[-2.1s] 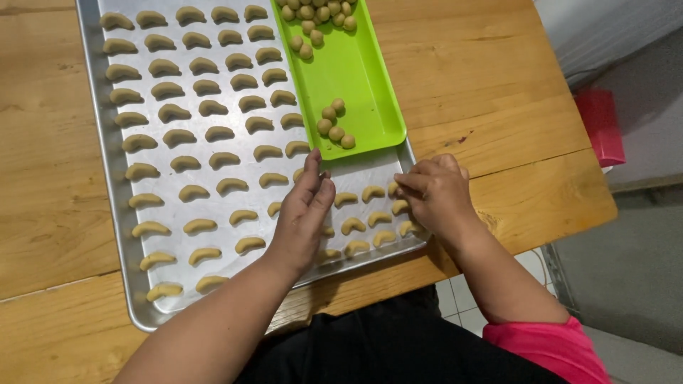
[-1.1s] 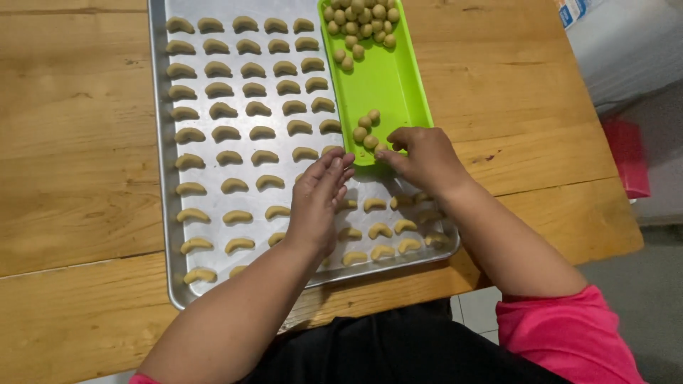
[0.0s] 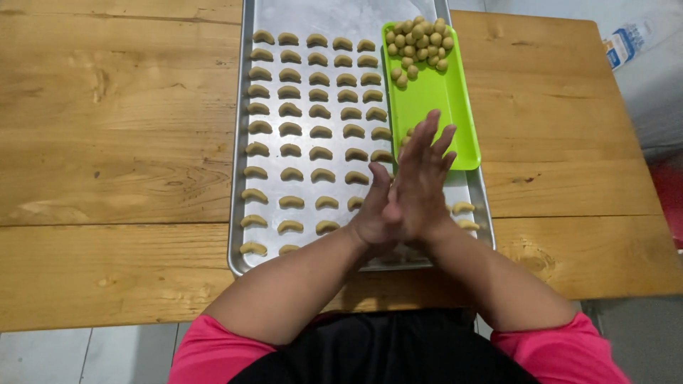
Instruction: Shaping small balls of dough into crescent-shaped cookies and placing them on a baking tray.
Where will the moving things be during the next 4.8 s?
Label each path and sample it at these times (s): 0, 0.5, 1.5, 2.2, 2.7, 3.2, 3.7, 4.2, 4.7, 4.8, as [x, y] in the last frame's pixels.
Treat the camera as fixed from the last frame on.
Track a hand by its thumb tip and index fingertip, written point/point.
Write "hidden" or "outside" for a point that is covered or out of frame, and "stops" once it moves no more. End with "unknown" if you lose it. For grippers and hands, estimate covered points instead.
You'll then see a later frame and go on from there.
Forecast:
small dough piece: hidden hidden hidden hidden [401, 218] hidden hidden hidden [404, 202] [396, 203]
left hand: [359, 156]/[420, 155] [347, 230]/[409, 145] [357, 158]/[413, 176] [371, 156]/[426, 149] [355, 222]/[410, 139] [365, 162]/[428, 153] [365, 157]/[431, 138] [365, 153]/[429, 134] [355, 151]/[446, 149] [350, 153]/[422, 152]
right hand: [380, 210]/[421, 125] [374, 263]/[402, 157] [369, 278]/[398, 176] [366, 269]/[397, 169] [374, 215]/[408, 156] [397, 211]/[442, 132] [376, 275]/[400, 167] [386, 211]/[427, 141] [395, 210]/[438, 123] [447, 230]/[430, 132]

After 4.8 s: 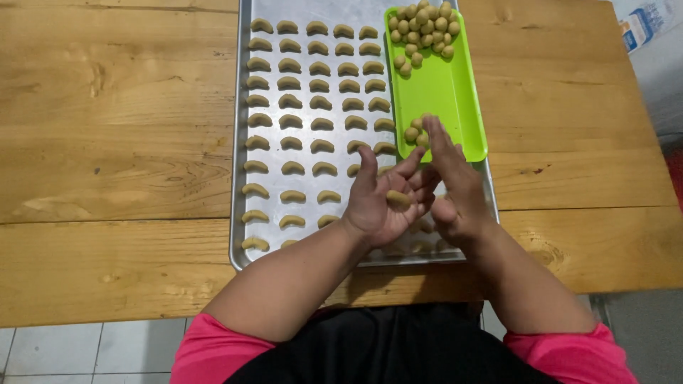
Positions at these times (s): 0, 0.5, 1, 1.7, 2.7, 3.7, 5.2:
small dough piece: [398, 198] [409, 207] [414, 188] [419, 169] [414, 172] hidden hidden
small dough piece: [423, 140] [423, 140] [423, 140] [423, 140] [423, 140] [384, 184] hidden
left hand: [351, 147]/[426, 144] [385, 152]/[407, 143] [425, 180]/[410, 155] [392, 146]/[381, 138] [395, 148]/[386, 141] [372, 135]/[397, 140] [373, 157]/[432, 142]
right hand: [451, 226]/[434, 123] [409, 211]/[403, 197] [418, 215]/[422, 232] [421, 172]/[419, 160] [427, 173]/[421, 167] [377, 194]/[380, 178] [396, 210]/[456, 125]

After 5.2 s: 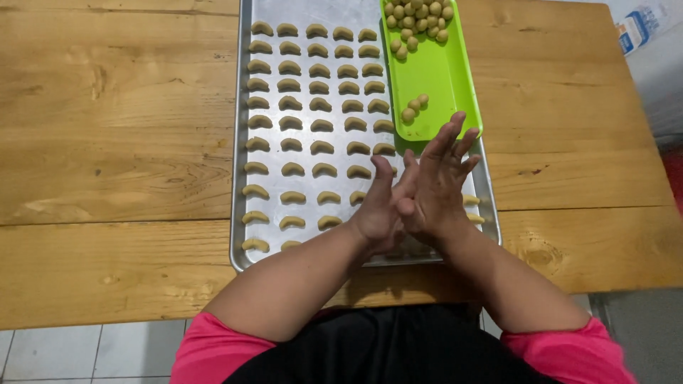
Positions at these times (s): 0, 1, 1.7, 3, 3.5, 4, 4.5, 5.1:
small dough piece: hidden hidden hidden hidden hidden [397, 216] [397, 199] [435, 184]
left hand: [372, 158]/[431, 144] [357, 154]/[441, 141] [362, 147]/[422, 151] [363, 167]/[425, 141] [371, 169]/[431, 145] [362, 155]/[437, 138] [345, 156]/[404, 147] [444, 192]/[420, 156]
right hand: [395, 211]/[454, 127] [383, 242]/[417, 154] [369, 281]/[389, 168] [402, 209]/[455, 128] [383, 266]/[415, 160] [383, 245]/[420, 148] [395, 219]/[408, 182] [412, 224]/[409, 229]

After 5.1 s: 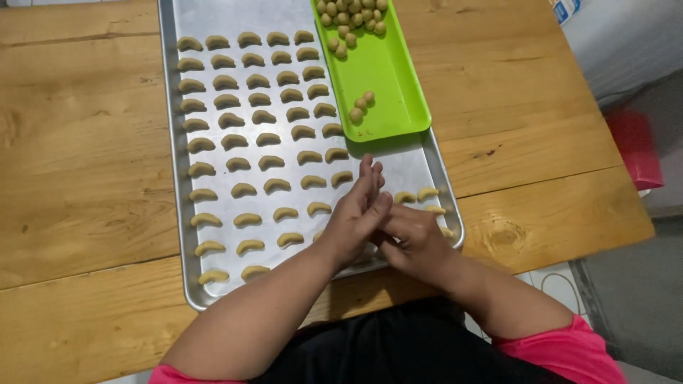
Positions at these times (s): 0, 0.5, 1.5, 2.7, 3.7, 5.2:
small dough piece: [386, 183] [413, 167] [399, 170] hidden hidden hidden
small dough piece: [368, 97] [368, 97] [368, 97] [340, 194] hidden hidden
left hand: [391, 194]/[367, 157] [357, 174]/[342, 153] [363, 174]/[351, 160] [328, 149]/[343, 146] [313, 158]/[378, 132] [306, 179]/[375, 133]
right hand: [367, 230]/[365, 236] [416, 174]/[417, 160] [402, 179]/[401, 163] [326, 203]/[325, 183] [348, 219]/[388, 123] [355, 219]/[395, 123]

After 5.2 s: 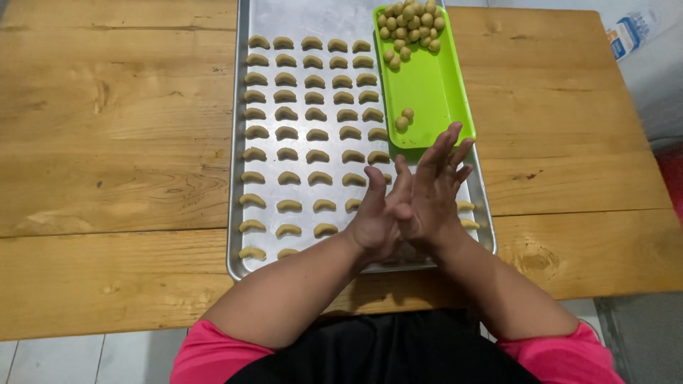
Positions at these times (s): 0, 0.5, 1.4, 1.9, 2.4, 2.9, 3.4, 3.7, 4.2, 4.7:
small dough piece: hidden hidden hidden [385, 207] [401, 224] [442, 206] [462, 182] stops
left hand: [368, 168]/[429, 140] [364, 181]/[431, 148] [355, 175]/[418, 153] [339, 163]/[401, 153] [410, 174]/[400, 148] [433, 191]/[426, 164] [441, 199]/[436, 180] [437, 193]/[432, 183] [435, 189]/[429, 182] [415, 187]/[406, 180]
right hand: [397, 218]/[446, 135] [365, 282]/[402, 177] [393, 212]/[443, 130] [391, 224]/[409, 165] [400, 230]/[394, 210] [437, 211]/[437, 202] [465, 188]/[463, 179] [463, 189]/[461, 179] [458, 188]/[457, 174] [448, 192]/[445, 173]

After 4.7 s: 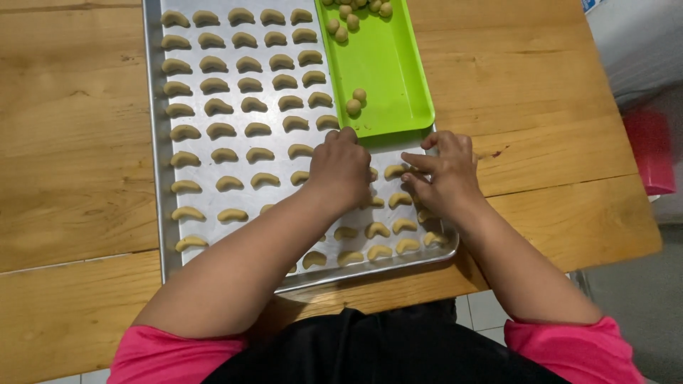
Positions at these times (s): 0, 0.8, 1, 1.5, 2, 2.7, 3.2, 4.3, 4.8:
small dough piece: [360, 96] [360, 96] [360, 96] [333, 211] hidden hidden [344, 231] hidden [327, 247]
left hand: [370, 178]/[360, 172] [377, 158]/[380, 137] [335, 146]/[338, 125] [285, 153]/[360, 160] [281, 199]/[358, 140] [278, 206]/[361, 156] [278, 207]/[357, 156] [284, 219]/[366, 145] [285, 252]/[360, 157]
right hand: [408, 178]/[404, 158] [373, 103]/[362, 87] [361, 99]/[353, 90] [344, 219]/[328, 159] [305, 308]/[318, 190] [318, 312]/[341, 188] [330, 252]/[353, 146] [331, 242]/[383, 134] [333, 233]/[382, 125]

